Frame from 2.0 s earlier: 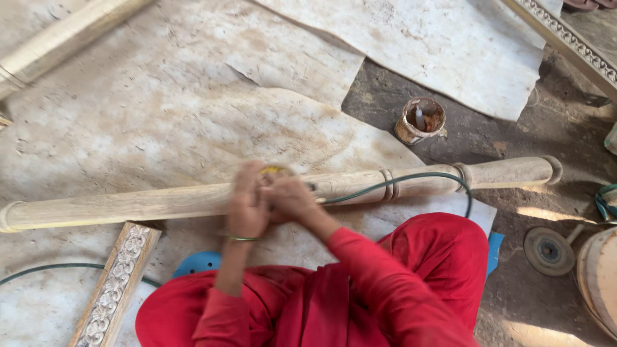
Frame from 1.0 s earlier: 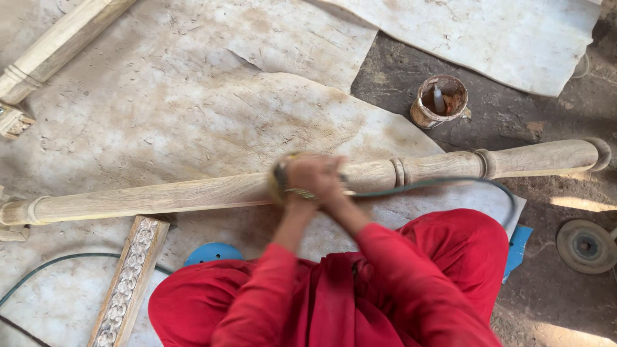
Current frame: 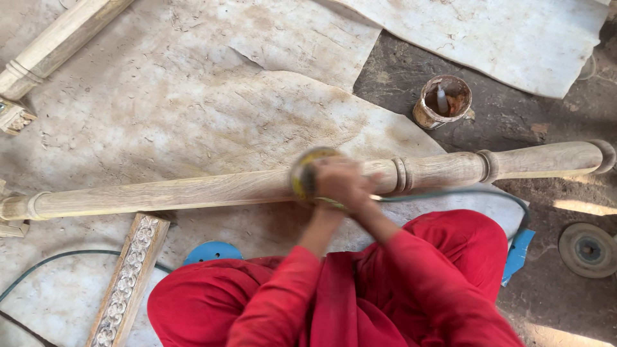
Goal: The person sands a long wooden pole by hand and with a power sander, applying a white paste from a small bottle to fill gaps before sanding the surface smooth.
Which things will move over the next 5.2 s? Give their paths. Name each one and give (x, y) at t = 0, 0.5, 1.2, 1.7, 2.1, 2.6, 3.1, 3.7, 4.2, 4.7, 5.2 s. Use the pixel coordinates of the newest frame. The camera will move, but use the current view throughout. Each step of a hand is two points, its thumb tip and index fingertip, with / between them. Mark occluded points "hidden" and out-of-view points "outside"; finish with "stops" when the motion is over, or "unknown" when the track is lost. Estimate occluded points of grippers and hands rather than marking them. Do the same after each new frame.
black and yellow power sander: (316, 177) (310, 185) (359, 172) (358, 167) (344, 169) (303, 183) (304, 201) (281, 192) (313, 189) (346, 193) (367, 163)
long turned wooden pole: (286, 185) (286, 185) (286, 185) (284, 191) (279, 189) (286, 188) (286, 195) (289, 188) (278, 191) (276, 193) (290, 192)
left hand: (378, 180)/(351, 177) (367, 186)/(348, 184) (315, 145)/(311, 143) (238, 182)/(238, 183) (236, 181)/(239, 180) (227, 181)/(228, 192) (225, 179)/(227, 192) (226, 180)/(231, 189) stops
right hand: (319, 181)/(331, 171) (313, 181)/(325, 175) (350, 164)/(355, 149) (347, 160)/(352, 141) (333, 166)/(339, 146) (306, 194)/(304, 163) (303, 215)/(296, 177) (282, 215)/(275, 183) (314, 195)/(314, 167) (350, 210)/(350, 181) (360, 159)/(364, 140)

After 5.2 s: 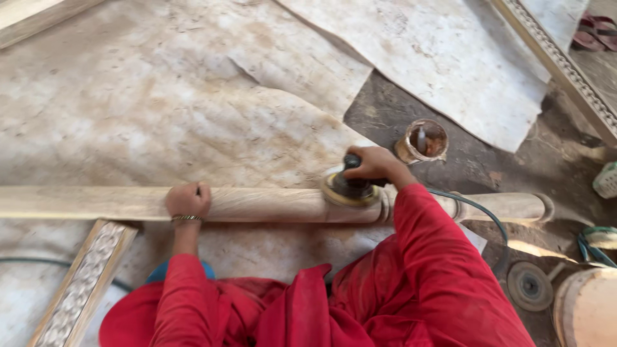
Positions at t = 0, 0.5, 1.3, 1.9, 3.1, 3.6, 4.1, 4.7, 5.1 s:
black and yellow power sander: (351, 182) (350, 191) (359, 197) (340, 206) (329, 185) (346, 198) (328, 211) (283, 209) (256, 179)
long turned wooden pole: (275, 205) (282, 206) (284, 206) (281, 206) (273, 210) (274, 214) (268, 215) (257, 200) (257, 200)
left hand: (201, 184)/(198, 192) (202, 189)/(201, 199) (205, 189)/(204, 198) (203, 184)/(201, 194) (202, 193)/(203, 198) (201, 197)/(202, 200) (200, 198)/(200, 204) (268, 197)/(268, 180) (289, 135)/(282, 142)
right hand: (347, 178)/(349, 160) (354, 209)/(355, 180) (360, 218)/(360, 189) (343, 222)/(341, 192) (323, 180)/(323, 165) (348, 202)/(348, 178) (331, 214)/(327, 187) (291, 217)/(287, 191) (274, 171)/(284, 170)

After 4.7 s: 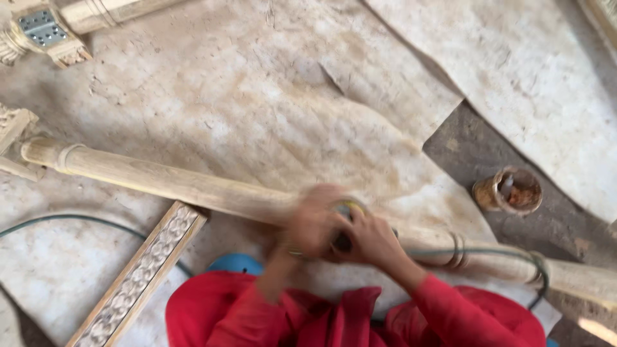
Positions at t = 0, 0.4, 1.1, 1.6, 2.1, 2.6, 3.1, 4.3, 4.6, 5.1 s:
black and yellow power sander: (344, 229) (316, 189) (344, 218) (369, 220) (380, 218) (360, 231) (358, 251) (280, 214) (252, 207) (473, 210)
left hand: (339, 217)/(341, 199) (367, 157)/(356, 162) (400, 218)/(394, 207) (421, 194)/(419, 189) (439, 208)/(434, 200) (429, 253)/(421, 239) (429, 245)/(427, 229) (306, 235)/(316, 214) (265, 173)/(268, 169) (378, 256)/(365, 221)
right hand: (345, 236)/(346, 210) (331, 184)/(341, 185) (350, 199)/(358, 198) (358, 193)/(364, 192) (362, 194)/(367, 192) (363, 199)/(368, 195) (356, 214)/(360, 208) (259, 229)/(260, 212) (238, 190)/(240, 177) (464, 212)/(498, 200)

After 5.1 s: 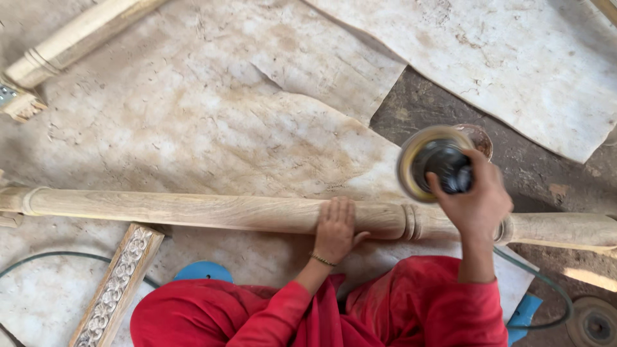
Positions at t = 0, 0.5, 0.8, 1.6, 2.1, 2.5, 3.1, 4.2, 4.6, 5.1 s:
black and yellow power sander: (439, 166) (456, 166) (456, 165) (453, 171) (458, 165) (466, 155) (469, 143) (547, 151) (546, 157) (520, 155)
long turned wooden pole: (294, 215) (294, 215) (294, 215) (294, 215) (303, 218) (301, 215) (296, 186) (350, 193) stops
small putty tub with glue bottle inside: (472, 142) (472, 142) (472, 142) (472, 142) (472, 142) (472, 142) (472, 142) (466, 101) (468, 98) (458, 85)
left hand: (367, 231)/(348, 199) (348, 227)/(339, 198) (356, 235)/(344, 202) (367, 258)/(367, 243) (337, 240)/(353, 197) (330, 235)/(347, 191) (325, 200)/(332, 170) (455, 112)/(458, 72) (452, 124)/(456, 120) (369, 184)/(375, 145)
right hand: (431, 170)/(462, 150) (447, 173)/(481, 150) (449, 174)/(481, 151) (446, 176)/(476, 155) (450, 171)/(483, 149) (454, 166)/(491, 144) (460, 154)/(503, 140) (539, 159)/(584, 160) (538, 163)/(582, 165) (509, 161)/(556, 154)

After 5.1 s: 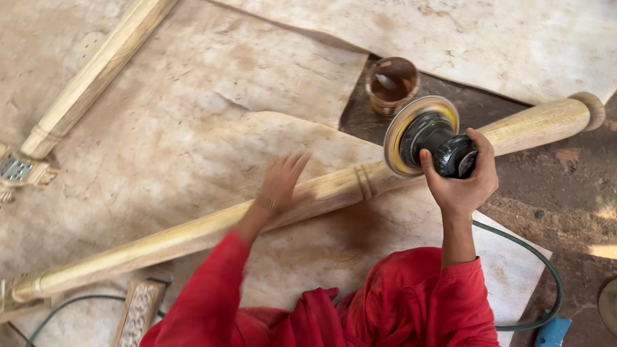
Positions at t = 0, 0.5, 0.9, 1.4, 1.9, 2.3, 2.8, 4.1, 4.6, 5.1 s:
black and yellow power sander: (431, 142) (389, 181) (309, 205) (295, 198) (313, 197) (308, 171) (312, 169) (295, 181) (325, 169) (313, 195)
long turned wooden pole: (262, 212) (251, 210) (245, 219) (239, 214) (236, 215) (235, 215) (238, 214) (239, 220) (244, 218) (252, 214)
left hand: (310, 191)/(304, 152) (263, 226)/(267, 185) (260, 232)/(257, 194) (263, 221)/(256, 191) (260, 222)/(256, 192) (258, 221)/(254, 193) (259, 222)/(253, 191) (260, 228)/(252, 196) stops
right hand: (422, 150)/(468, 134) (388, 186)/(424, 165) (309, 219)/(320, 191) (296, 209)/(300, 187) (313, 210)/(317, 186) (301, 168)/(309, 139) (305, 166)/(315, 137) (283, 176)/(290, 147) (317, 163)/(329, 136) (314, 210)/(311, 182)

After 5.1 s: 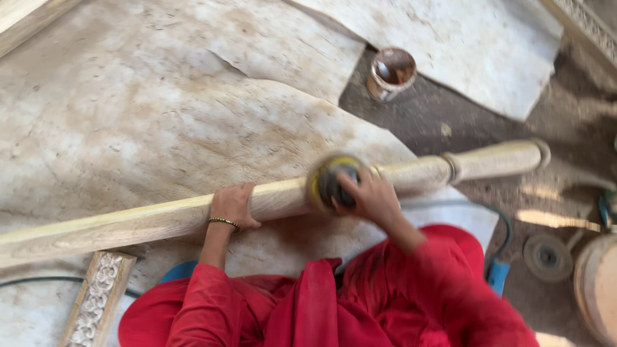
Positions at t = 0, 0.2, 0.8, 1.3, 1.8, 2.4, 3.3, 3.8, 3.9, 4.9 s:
black and yellow power sander: (337, 183) (343, 168) (341, 174) (344, 181) (333, 182) (321, 197) (295, 176) (277, 186) (268, 179) (327, 179)
left hand: (257, 224)/(251, 187) (256, 223)/(251, 188) (259, 224)/(255, 186) (258, 223)/(254, 184) (260, 223)/(255, 185) (261, 222)/(255, 188) (232, 225)/(228, 189) (227, 222)/(221, 187) (228, 224)/(219, 190) (206, 221)/(203, 184)
right hand: (336, 198)/(339, 170) (337, 166)/(340, 139) (345, 182)/(343, 152) (347, 192)/(345, 163) (335, 197)/(333, 172) (318, 217)/(312, 194) (290, 178)/(295, 150) (272, 202)/(272, 174) (261, 174)/(263, 147) (320, 190)/(332, 160)

